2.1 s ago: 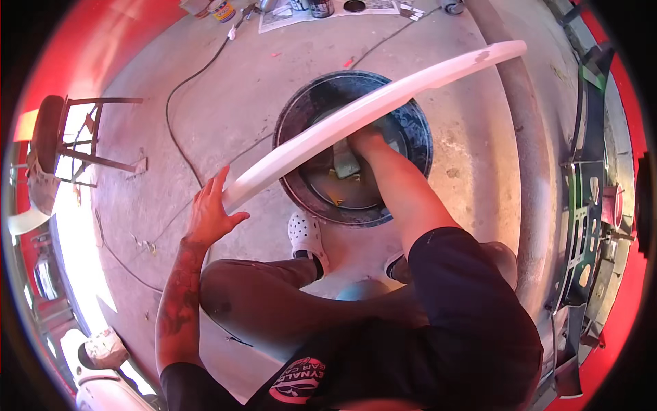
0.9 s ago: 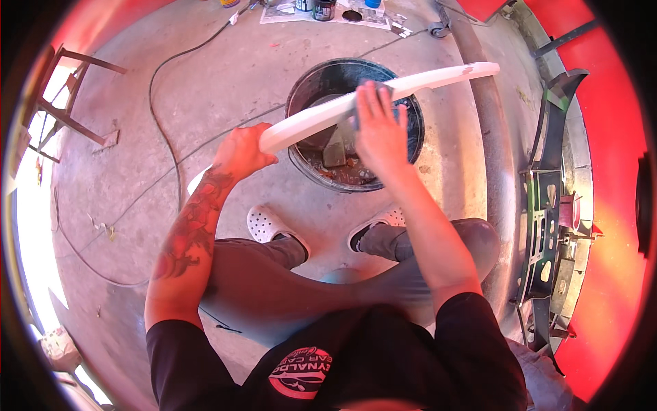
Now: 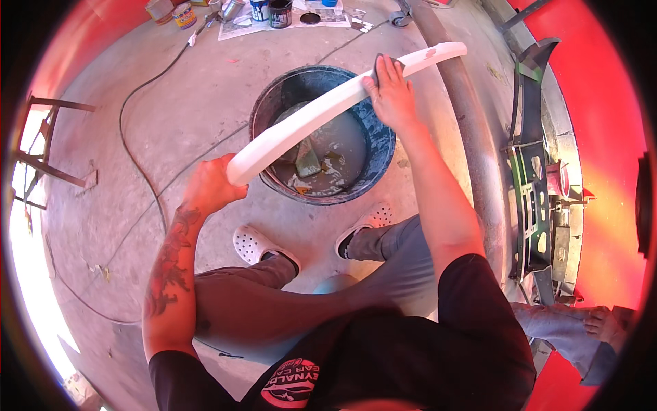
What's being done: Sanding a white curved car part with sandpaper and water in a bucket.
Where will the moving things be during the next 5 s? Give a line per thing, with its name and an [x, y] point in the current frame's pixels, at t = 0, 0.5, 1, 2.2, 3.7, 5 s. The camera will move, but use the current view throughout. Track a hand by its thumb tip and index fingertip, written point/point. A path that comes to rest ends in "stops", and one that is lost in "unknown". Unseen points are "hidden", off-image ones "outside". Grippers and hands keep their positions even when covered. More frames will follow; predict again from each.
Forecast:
white curved car part: [320, 111] [311, 108] [312, 108] [309, 98] [289, 113] [290, 106]
dark sandpaper sheet: [381, 70] [354, 77] [367, 73] [352, 85] [315, 109] [282, 148]
left hand: [242, 186]/[240, 163] [243, 187]/[238, 168] [245, 188]/[239, 168] [241, 191]/[234, 173] [244, 189]/[237, 174] [243, 191]/[236, 178]
right hand: [359, 81]/[378, 56] [337, 97]/[350, 66] [350, 93]/[360, 65] [352, 116]/[347, 80] [318, 142]/[302, 110] [314, 154]/[281, 137]

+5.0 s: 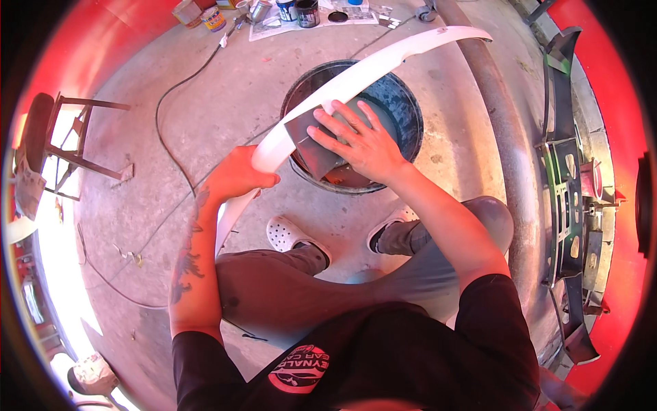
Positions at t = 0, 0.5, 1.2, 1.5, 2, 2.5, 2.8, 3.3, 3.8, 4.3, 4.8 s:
white curved car part: [320, 99] [325, 100] [324, 95] [329, 94] [329, 90] [327, 90] [330, 93] [329, 95] [333, 89] [336, 87] [338, 86]
dark sandpaper sheet: [313, 139] [367, 88] [363, 88] [308, 136] [312, 129] [333, 116] [381, 74] [359, 91] [369, 76] [386, 63] [394, 68]
right hand: [345, 145]/[312, 128] [379, 97]/[364, 68] [367, 114]/[357, 87] [326, 145]/[317, 114] [333, 136]/[323, 107] [353, 124]/[342, 92] [388, 89]/[384, 61] [355, 120]/[346, 86] [343, 102]/[362, 69] [369, 79]/[384, 56] [379, 83]/[391, 60]

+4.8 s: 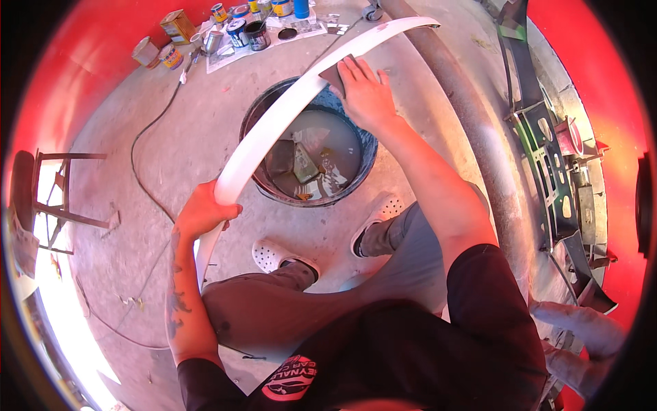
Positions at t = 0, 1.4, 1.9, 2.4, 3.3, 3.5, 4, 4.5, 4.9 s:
white curved car part: [285, 107] [282, 114] [278, 119] [278, 123] [285, 121] [280, 122] [277, 117] [284, 122] [283, 126]
dark sandpaper sheet: [337, 76] [327, 85] [311, 109] [307, 109] [328, 89] [301, 119] [281, 138] [252, 180] [244, 190]
right hand: [324, 95]/[332, 69] [335, 105]/[326, 75] [314, 139]/[298, 108] [313, 133]/[293, 102] [333, 109]/[320, 83] [321, 126]/[301, 99] [305, 139]/[283, 114] [277, 169]/[253, 149] [274, 182]/[247, 166]

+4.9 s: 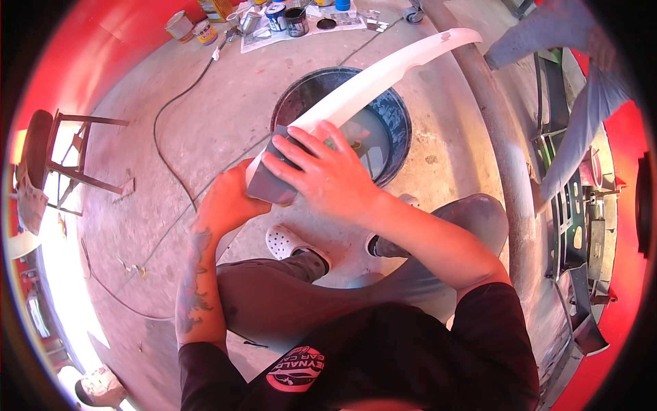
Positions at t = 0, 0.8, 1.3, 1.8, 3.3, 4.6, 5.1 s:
white curved car part: [322, 113] [331, 114] [337, 118] [314, 140] [323, 130] stops
dark sandpaper sheet: [274, 171] [347, 93] [377, 78] [326, 127] [377, 102] [418, 66] [419, 65]
left hand: [269, 200]/[262, 167] [268, 200]/[258, 167] [276, 198]/[268, 166] [281, 197]/[274, 171] [284, 193]/[275, 173] stops
right hand: [306, 168]/[281, 147] [370, 105]/[355, 83] [392, 91]/[381, 66] [349, 127]/[323, 107] [390, 112]/[370, 83] [420, 73]/[412, 52] [422, 66]/[418, 47]

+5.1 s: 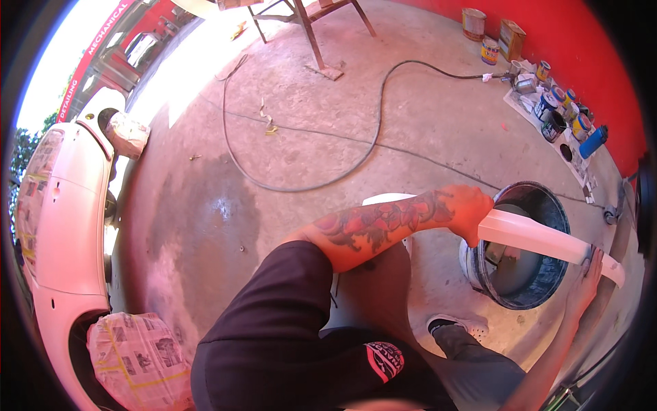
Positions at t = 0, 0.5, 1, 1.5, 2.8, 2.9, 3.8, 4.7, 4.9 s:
white curved car part: [532, 235] [530, 234] [532, 239] [520, 235] [531, 238] [521, 233] [548, 241] [540, 230] [540, 234]
dark sandpaper sheet: [588, 259] [578, 259] [562, 255] [531, 246] [565, 254] [532, 245] [572, 245] [533, 239] [505, 233]
left hand: [471, 236]/[475, 219] [468, 240]/[475, 216] [472, 242]/[480, 218] [470, 246]/[477, 218] [468, 239]/[476, 217] [458, 234]/[468, 213] [461, 235]/[477, 205] stops
right hand: [589, 262]/[599, 247] [577, 262]/[590, 245] [563, 270]/[570, 237] [533, 256]/[539, 226] [564, 269]/[574, 239] [546, 264]/[552, 229] [573, 259]/[583, 242] [526, 250]/[537, 230] [510, 248]/[521, 224]

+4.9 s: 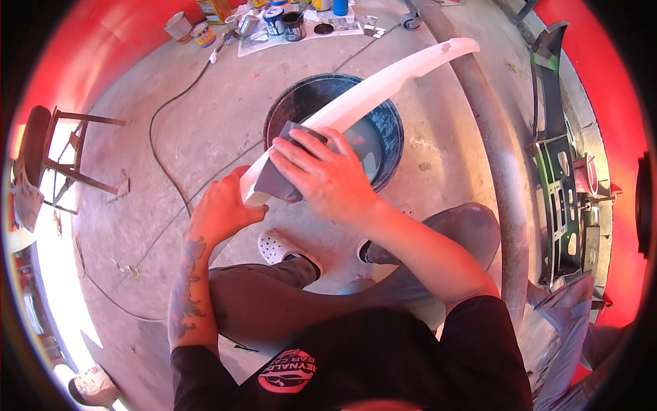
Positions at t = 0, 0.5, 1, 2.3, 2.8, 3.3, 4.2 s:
white curved car part: [326, 120] [329, 117] [326, 111] [320, 120] [314, 118] [318, 115] [317, 111]
dark sandpaper sheet: [284, 166] [276, 179] [306, 155] [351, 111] [350, 108] [318, 148] [359, 100]
right hand: [304, 169]/[289, 145] [288, 189]/[271, 162] [327, 160]/[310, 133] [376, 117]/[358, 87] [364, 126]/[353, 92] [342, 163]/[321, 125] [367, 116]/[369, 81]

